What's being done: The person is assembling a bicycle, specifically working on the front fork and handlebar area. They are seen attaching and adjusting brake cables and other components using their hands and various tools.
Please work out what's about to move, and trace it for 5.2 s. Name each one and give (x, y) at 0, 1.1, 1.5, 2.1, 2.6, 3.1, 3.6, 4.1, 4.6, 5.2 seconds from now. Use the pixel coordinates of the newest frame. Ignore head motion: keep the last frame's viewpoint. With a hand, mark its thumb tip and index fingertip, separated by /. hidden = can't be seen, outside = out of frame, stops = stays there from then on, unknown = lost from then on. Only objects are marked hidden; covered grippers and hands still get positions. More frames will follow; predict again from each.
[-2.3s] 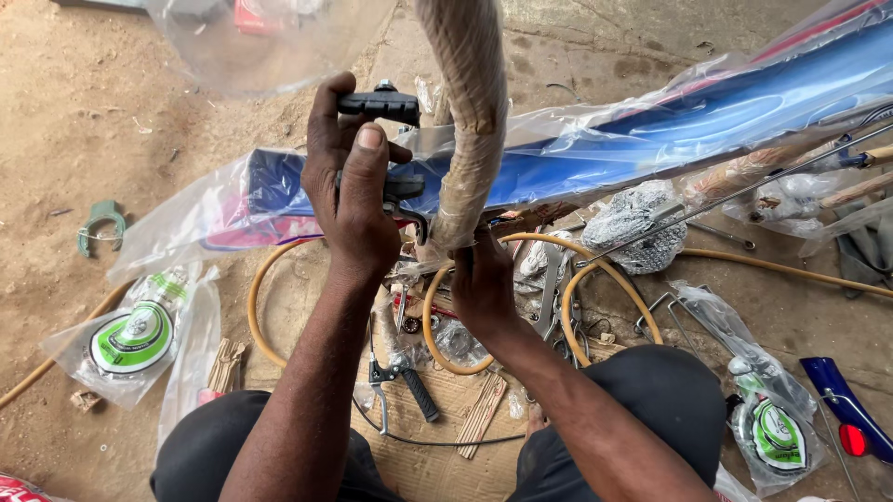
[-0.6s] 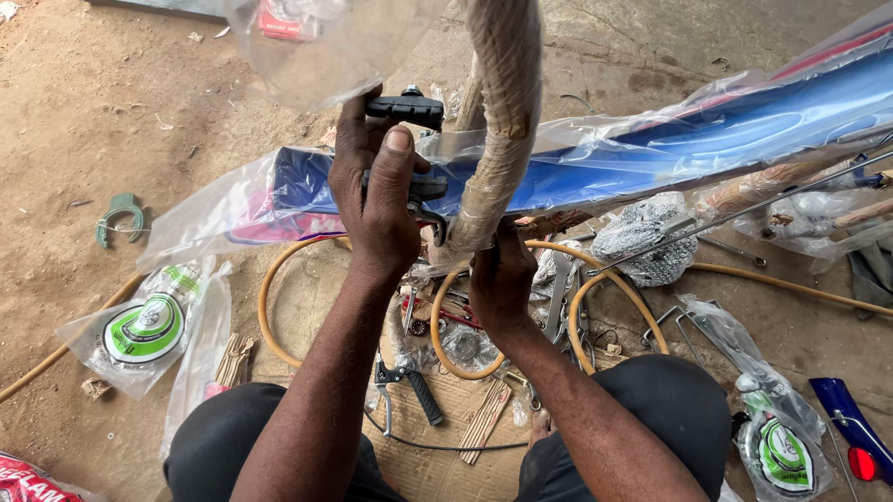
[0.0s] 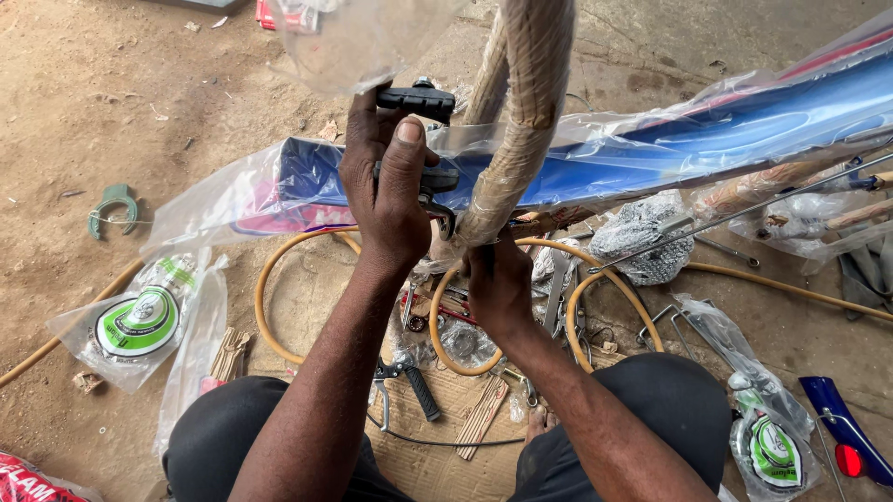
wrapped bicycle frame with fork and blue mudguard: (600, 173) (615, 173) (610, 175) (610, 165) (609, 163) (615, 165) (617, 163) (617, 159) (616, 161) (630, 161)
small metal socket wrench: (487, 257) (479, 237) (481, 237) (482, 236) hidden hidden hidden (475, 236) (480, 230) (498, 247)
left hand: (412, 125)/(390, 75) (386, 123)/(371, 71) (389, 119)/(373, 66) (397, 119)/(377, 63) (400, 117)/(376, 64) (399, 118)/(376, 61) (397, 115)/(376, 61) (396, 119)/(378, 63) (402, 119)/(374, 58) (383, 105)/(345, 70)
right hand: (476, 242)/(474, 241) (464, 239)/(458, 238) (465, 236)/(453, 224) (468, 241)/(461, 210) (477, 240)/(483, 201) (467, 235)/(472, 204) (467, 229)/(474, 196) (466, 226)/(461, 201) (472, 230)/(463, 213) (496, 257)/(487, 237)

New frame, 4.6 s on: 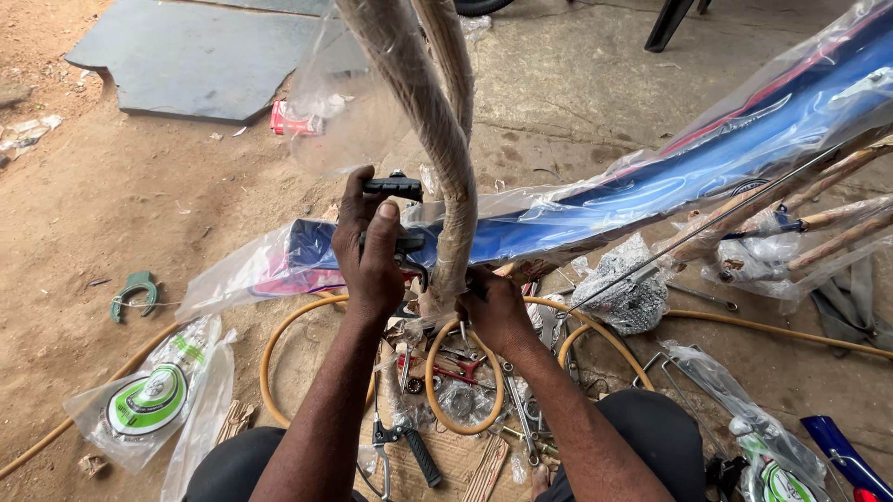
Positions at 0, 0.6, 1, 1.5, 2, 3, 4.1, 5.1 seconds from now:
wrapped bicycle frame with fork and blue mudguard: (579, 226) (589, 225) (587, 223) (578, 220) (566, 212) (545, 179) (421, 128) (480, 114)
small metal socket wrench: (469, 293) (483, 306) (719, 250) (697, 253) hidden hidden hidden hidden
left hand: (390, 208)/(369, 166) (376, 199)/(347, 175) (428, 265)/(413, 252) (436, 299)/(427, 303) (457, 297)/(432, 287) (408, 236)/(390, 228) (163, 232)/(141, 227) (215, 171)/(214, 172)
right hand: (462, 293)/(454, 280) (482, 315)/(473, 298) (662, 238)/(670, 238) (704, 229)/(689, 225) (798, 200)/(793, 197) (726, 163)/(756, 158) (503, 216)/(526, 201) (578, 195)/(595, 181)

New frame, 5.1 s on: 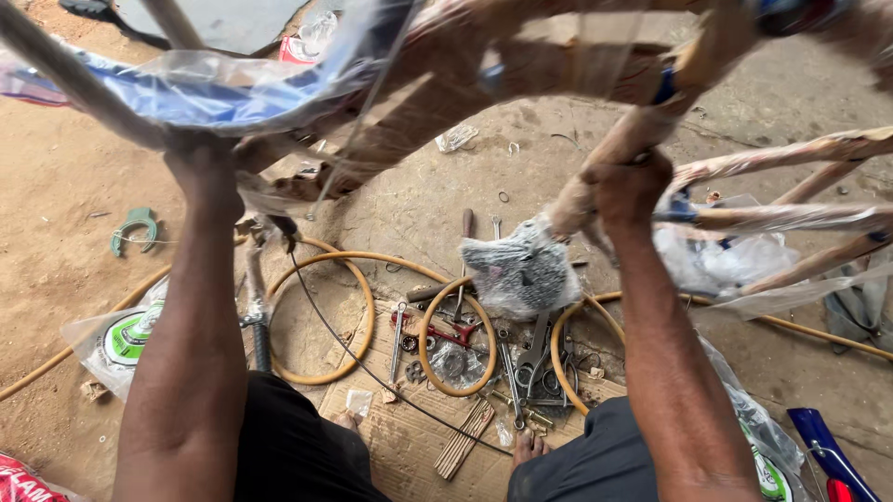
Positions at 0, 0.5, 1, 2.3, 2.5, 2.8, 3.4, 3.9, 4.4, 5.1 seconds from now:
wrapped bicycle frame with fork and blue mudguard: (495, 67) (586, 130) (549, 167) stops
small metal socket wrench: hidden (738, 202) hidden (474, 302) (499, 289) (460, 294) (478, 284) (474, 282) (537, 249) (508, 265)
black brake cable: (377, 379) (377, 379) (398, 435) (437, 300) (385, 255) (430, 298) (253, 337) (257, 370) (239, 388) (107, 453)
left hand: (207, 106)/(207, 107) (418, 148)/(408, 158) (422, 166)/(406, 166) (431, 289)/(436, 287) (309, 231)/(311, 227) (440, 291)/(441, 286) (405, 281)/(408, 286) (431, 292)/(433, 289) (398, 281)/(416, 278) (439, 284)/(444, 275)
right hand: (591, 165)/(611, 151) (715, 217)/(728, 219) (442, 437)/(446, 432) (455, 312)/(457, 299) (485, 302)/(485, 291) (457, 294)/(452, 282) (470, 300)/(469, 293) (460, 293)/(462, 284) (514, 265)/(515, 252) (481, 278)/(479, 275)

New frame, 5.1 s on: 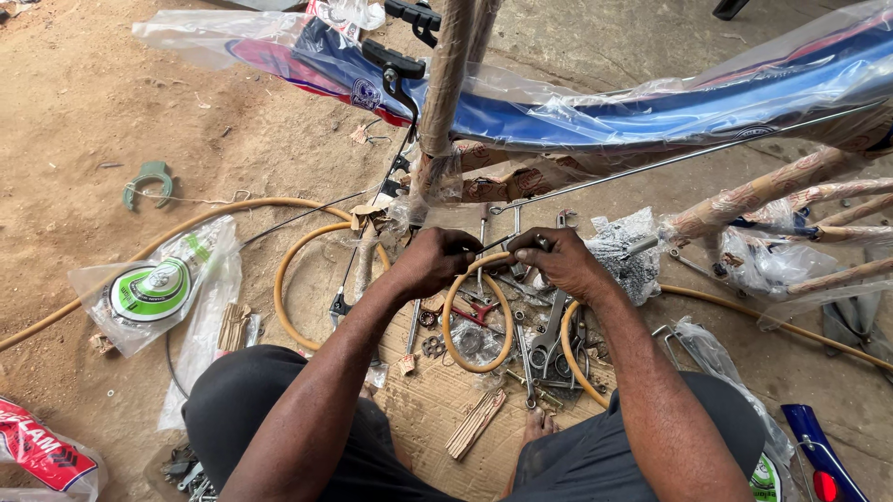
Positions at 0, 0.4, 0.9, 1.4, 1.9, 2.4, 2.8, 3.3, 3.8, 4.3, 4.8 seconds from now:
small metal socket wrench: (541, 244) (536, 233) (568, 222) (544, 230) (508, 214) (502, 215) (497, 205) (500, 197) hidden hidden hidden
black brake cable: (179, 383) (178, 382) (321, 338) (160, 409) (148, 416) (154, 413) (362, 302) (180, 400) (308, 285) (452, 201) (322, 289)
left hand: (473, 257)/(476, 250) (470, 259)/(471, 254) (473, 253)/(478, 257) (491, 256)/(489, 239) (454, 221)/(457, 218) (453, 216)/(456, 222) (454, 205)/(461, 203) (466, 198)/(464, 210) (420, 204)/(420, 204) (425, 225)/(423, 231) (426, 206)/(433, 204)
right hand: (515, 255)/(511, 253) (513, 237)/(515, 243) (544, 221)/(546, 228) (522, 227)/(524, 234) (494, 206)/(498, 180) (483, 200)/(487, 192) (489, 192)/(494, 174) (490, 190)/(495, 186) (520, 184)/(525, 187) (552, 185)/(551, 190) (532, 177)/(528, 175)

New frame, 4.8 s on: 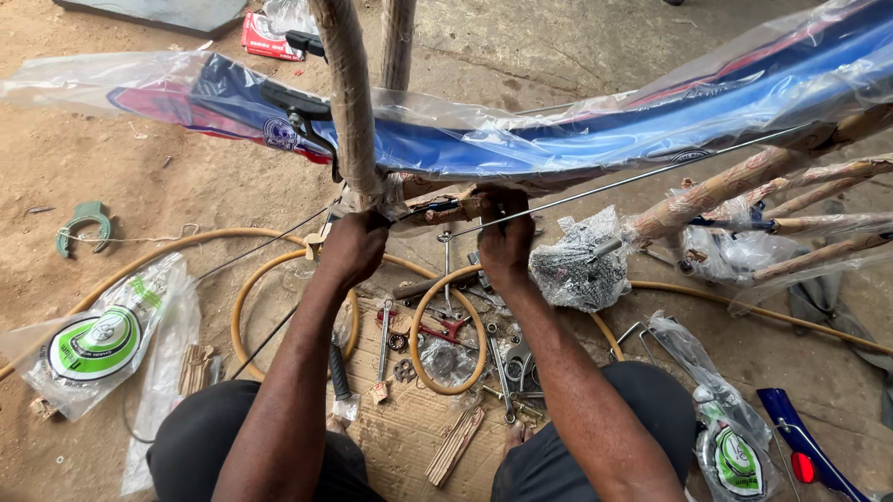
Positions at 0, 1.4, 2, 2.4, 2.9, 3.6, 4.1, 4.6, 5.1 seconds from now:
black brake cable: (272, 335) (309, 297) (291, 297) (290, 303) (311, 290) (321, 281) (325, 280) (309, 287) (318, 276)
left hand: (380, 231)/(389, 227) (529, 228)/(531, 226) (508, 226)/(495, 236) (479, 204)/(480, 206) (522, 209)/(522, 199) (538, 213)/(528, 221) (539, 210)/(534, 205) (515, 215)/(517, 207) (516, 214)/(514, 205)
right hand: (483, 196)/(480, 194) (632, 180)/(613, 186) (540, 198)/(552, 188) (529, 203)/(551, 168) (552, 203)/(565, 180) (553, 200)/(565, 196) (563, 191)/(565, 177) (546, 195)/(557, 185) (540, 196)/(549, 197)

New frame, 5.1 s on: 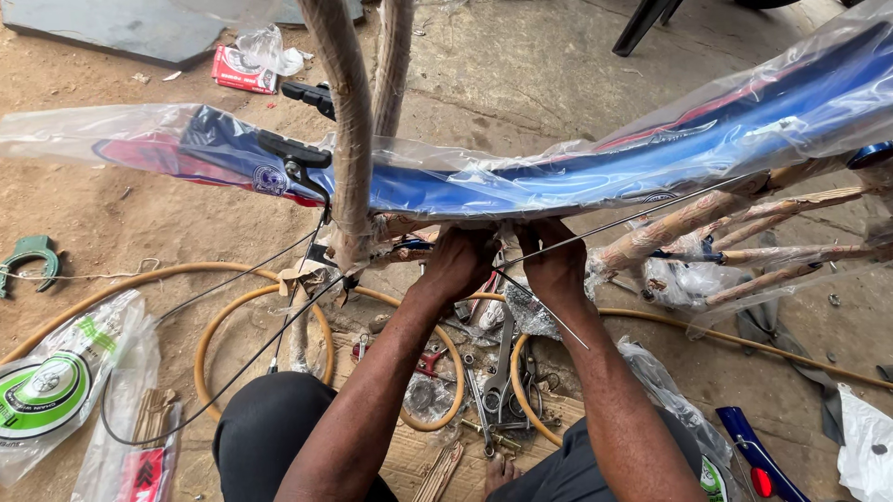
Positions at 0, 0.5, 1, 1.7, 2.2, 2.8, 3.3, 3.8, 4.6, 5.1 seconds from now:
left hand: (496, 247)/(493, 238) (499, 243)/(483, 234) (496, 241)/(489, 235) (475, 244)/(472, 240) (493, 274)/(494, 284) (472, 250)/(478, 238) (492, 252)/(492, 246) (474, 255)/(481, 249) (477, 262)/(472, 255) (467, 252)/(465, 251)
right hand: (519, 230)/(527, 231) (527, 249)/(519, 225) (531, 221)/(533, 211) (557, 278)/(554, 267) (540, 276)/(535, 266) (484, 245)/(477, 236) (521, 232)/(526, 239) (523, 251)/(520, 235) (510, 237)/(517, 233) (522, 239)/(525, 235)

